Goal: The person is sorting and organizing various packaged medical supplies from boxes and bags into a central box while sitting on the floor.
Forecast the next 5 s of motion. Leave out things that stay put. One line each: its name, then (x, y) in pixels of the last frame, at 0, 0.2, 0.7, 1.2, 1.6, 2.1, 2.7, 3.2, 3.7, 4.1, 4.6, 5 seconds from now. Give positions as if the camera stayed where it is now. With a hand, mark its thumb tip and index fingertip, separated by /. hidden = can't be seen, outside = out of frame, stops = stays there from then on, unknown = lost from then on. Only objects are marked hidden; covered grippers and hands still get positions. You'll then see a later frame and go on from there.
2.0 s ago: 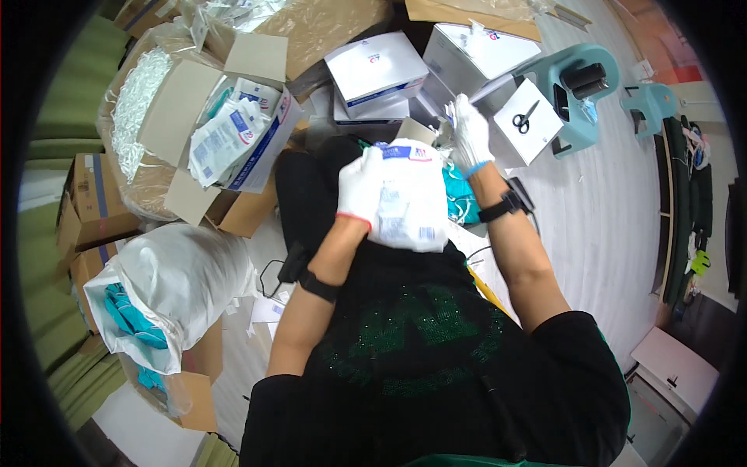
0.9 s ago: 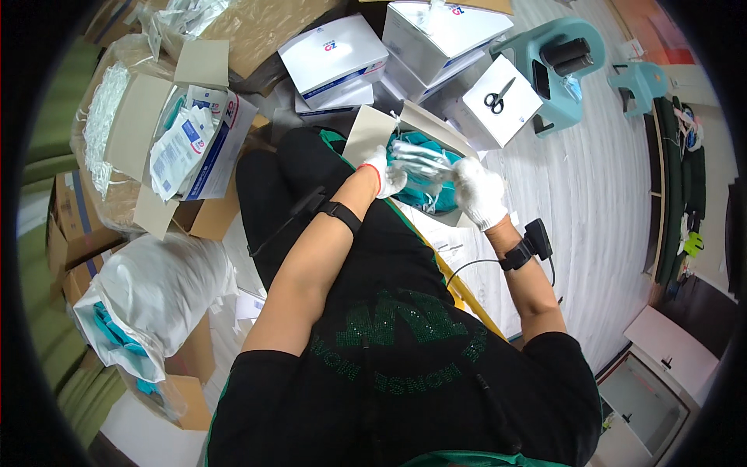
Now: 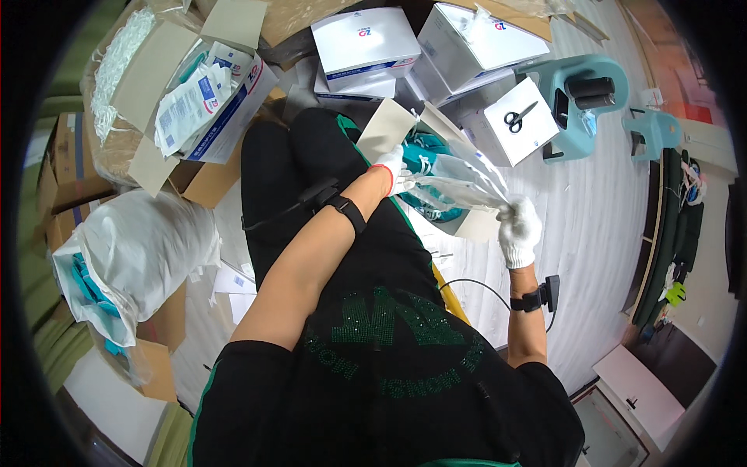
bundle of white mask pouches: (461, 181) (493, 180) (577, 72) outside hidden hidden hidden hidden hidden hidden hidden hidden
bundle of white mask pouches: (189, 109) (189, 109) (189, 109) (189, 109) (196, 102) (211, 111) (303, 179) (367, 199) (397, 206) (419, 197) (421, 180) (421, 182)
left hand: (397, 144)/(407, 166) (403, 147)/(412, 167) (421, 157)/(430, 172) (417, 144)/(427, 152) (212, 98)/(195, 74) (194, 122)/(192, 101) (311, 173)/(300, 134) (387, 155)/(373, 158) (387, 166)/(371, 179) (415, 150)/(403, 160) (412, 143)/(416, 169) (407, 137)/(417, 164)
right hand: (503, 207)/(505, 205) (537, 195)/(533, 202) (576, 117)/(576, 114) outside (478, 23)/(471, 26) (487, 58)/(480, 59) (325, 129)/(325, 119) (400, 120)/(392, 126) (454, 111)/(446, 112) (487, 175)/(480, 155) (447, 219)/(464, 183) (465, 207)/(463, 195)

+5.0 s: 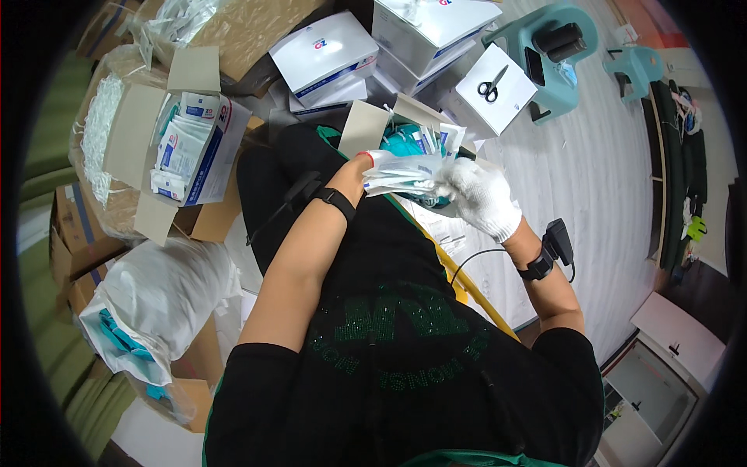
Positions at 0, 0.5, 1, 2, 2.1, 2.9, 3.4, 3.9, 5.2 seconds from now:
bundle of white mask pouches: (405, 174) (428, 155) (434, 145) (427, 161) (430, 159) (427, 171) (444, 172) (442, 177) (460, 174)
left hand: (385, 134)/(402, 157) (371, 131)/(384, 156) (369, 133)/(381, 155) (399, 137)/(400, 142) (401, 136)/(401, 141) (400, 138)/(406, 153) (405, 156)/(406, 158) (424, 195)/(427, 150) (416, 179)/(422, 157)
right hand: (450, 188)/(443, 177) (460, 161)/(460, 160) (473, 164)/(473, 161) (455, 178)/(450, 173) (454, 180)/(449, 174) (459, 190)/(455, 187) (493, 203)/(486, 193) (470, 199)/(463, 195) (501, 201)/(498, 202)

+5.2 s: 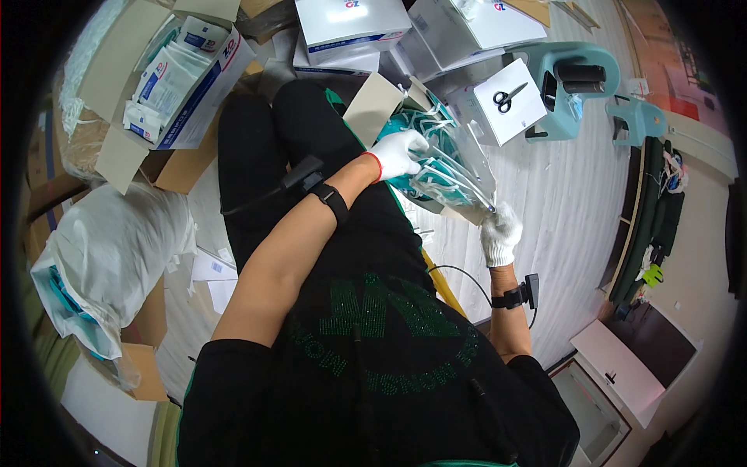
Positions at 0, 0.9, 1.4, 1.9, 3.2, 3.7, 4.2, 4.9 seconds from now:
bundle of white mask pouches: (455, 173) (480, 189) (480, 189) (476, 183) (485, 190) (477, 187) (483, 196) (563, 170)
left hand: (415, 167)/(426, 147) (414, 156)/(413, 148) (433, 170)/(440, 163) (437, 182)/(436, 172) (448, 171)/(455, 169) (444, 175)/(444, 173) (439, 184)/(426, 175) (407, 155)/(407, 136)
right hand: (493, 210)/(490, 210) (508, 217)/(509, 208) (509, 220)/(509, 211) (498, 214)/(498, 207) (515, 226)/(506, 224) (505, 228)/(498, 226) (515, 235)/(510, 233) (552, 205)/(554, 202)

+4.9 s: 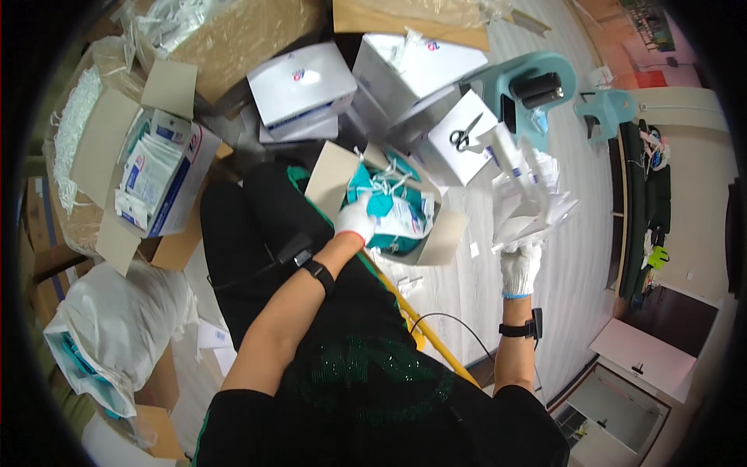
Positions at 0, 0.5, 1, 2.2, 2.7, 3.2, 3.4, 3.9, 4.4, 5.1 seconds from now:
bundle of white mask pouches: (528, 196) (549, 87) outside hidden hidden hidden hidden hidden hidden hidden
single white mask pouch: (400, 217) (410, 217) (411, 223) (324, 197) (321, 168) outside outside hidden hidden hidden
bundle of white mask pouches: (152, 167) (152, 167) (152, 167) (152, 167) (152, 167) (152, 167) (152, 167) (154, 168) (150, 173) (99, 226)
left hand: (373, 216)/(370, 198) (390, 225)/(390, 225) (390, 224)/(387, 220) (283, 213)/(290, 215) (287, 193)/(294, 194) (222, 213)/(226, 206) (166, 214)/(162, 210) (170, 146)/(139, 164) (170, 162)/(163, 169) (96, 245)/(94, 232)
right hand: (522, 234)/(524, 230) (514, 113)/(496, 111) (483, 8)/(463, 4) (405, 167)/(410, 165) (384, 190)/(388, 176) outside outside (362, 125)/(356, 123) (363, 145)/(357, 143) (267, 171)/(262, 157)

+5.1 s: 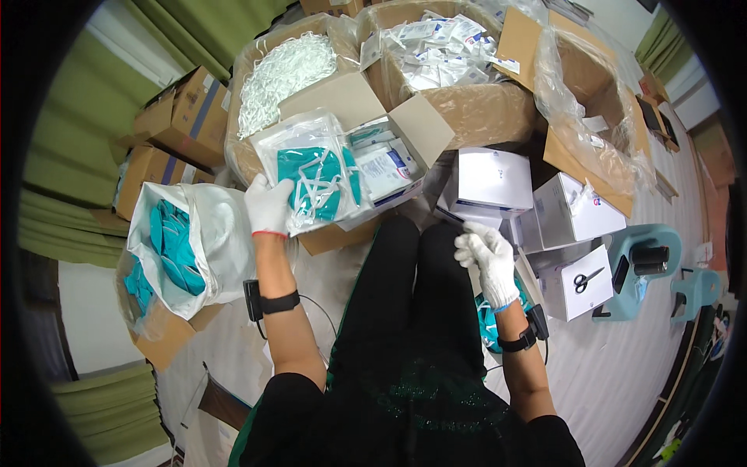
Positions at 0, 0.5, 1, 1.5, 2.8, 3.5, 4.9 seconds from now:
bundle of white mask pouches: (310, 173) (415, 315) (430, 338) (444, 329) (473, 322) (469, 320) (503, 320)
left hand: (289, 181)/(290, 170) (423, 279)/(438, 282) (427, 319)/(443, 320) (457, 315)/(442, 293) (457, 334)/(459, 334) (461, 317)/(462, 313) (496, 292)/(505, 301)
right hand: (472, 238)/(469, 225) (462, 315)/(443, 248) (482, 329)/(480, 278) (470, 288)/(477, 283) (531, 256)/(523, 260) (506, 269)/(502, 270) (521, 357)/(538, 331)

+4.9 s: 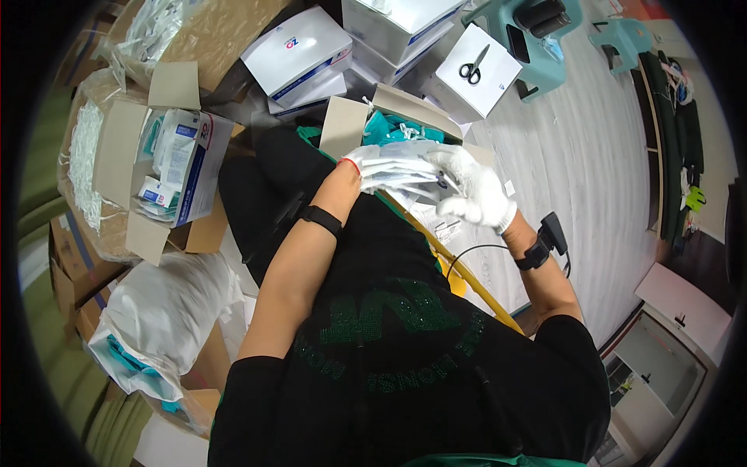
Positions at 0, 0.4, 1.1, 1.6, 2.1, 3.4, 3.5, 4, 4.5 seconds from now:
bundle of white mask pouches: (397, 169) (402, 166) (421, 156) (412, 141) (403, 158) (432, 162) (433, 164) (444, 169) (449, 173)
left hand: (380, 145)/(397, 145) (384, 144)/(399, 142) (402, 165)/(401, 169) (397, 170)/(398, 173) (399, 156)/(401, 157) (408, 188)/(398, 189) (405, 186)/(395, 187) (407, 185)/(396, 182) (400, 172)/(398, 166)
right hand: (436, 200)/(436, 158) (431, 170)/(435, 157) (444, 170)/(443, 167) (441, 167)/(443, 163) (426, 190)/(427, 176) (482, 188)/(475, 183) (486, 190)/(482, 185) (488, 189)/(482, 185) (507, 209)/(498, 198)

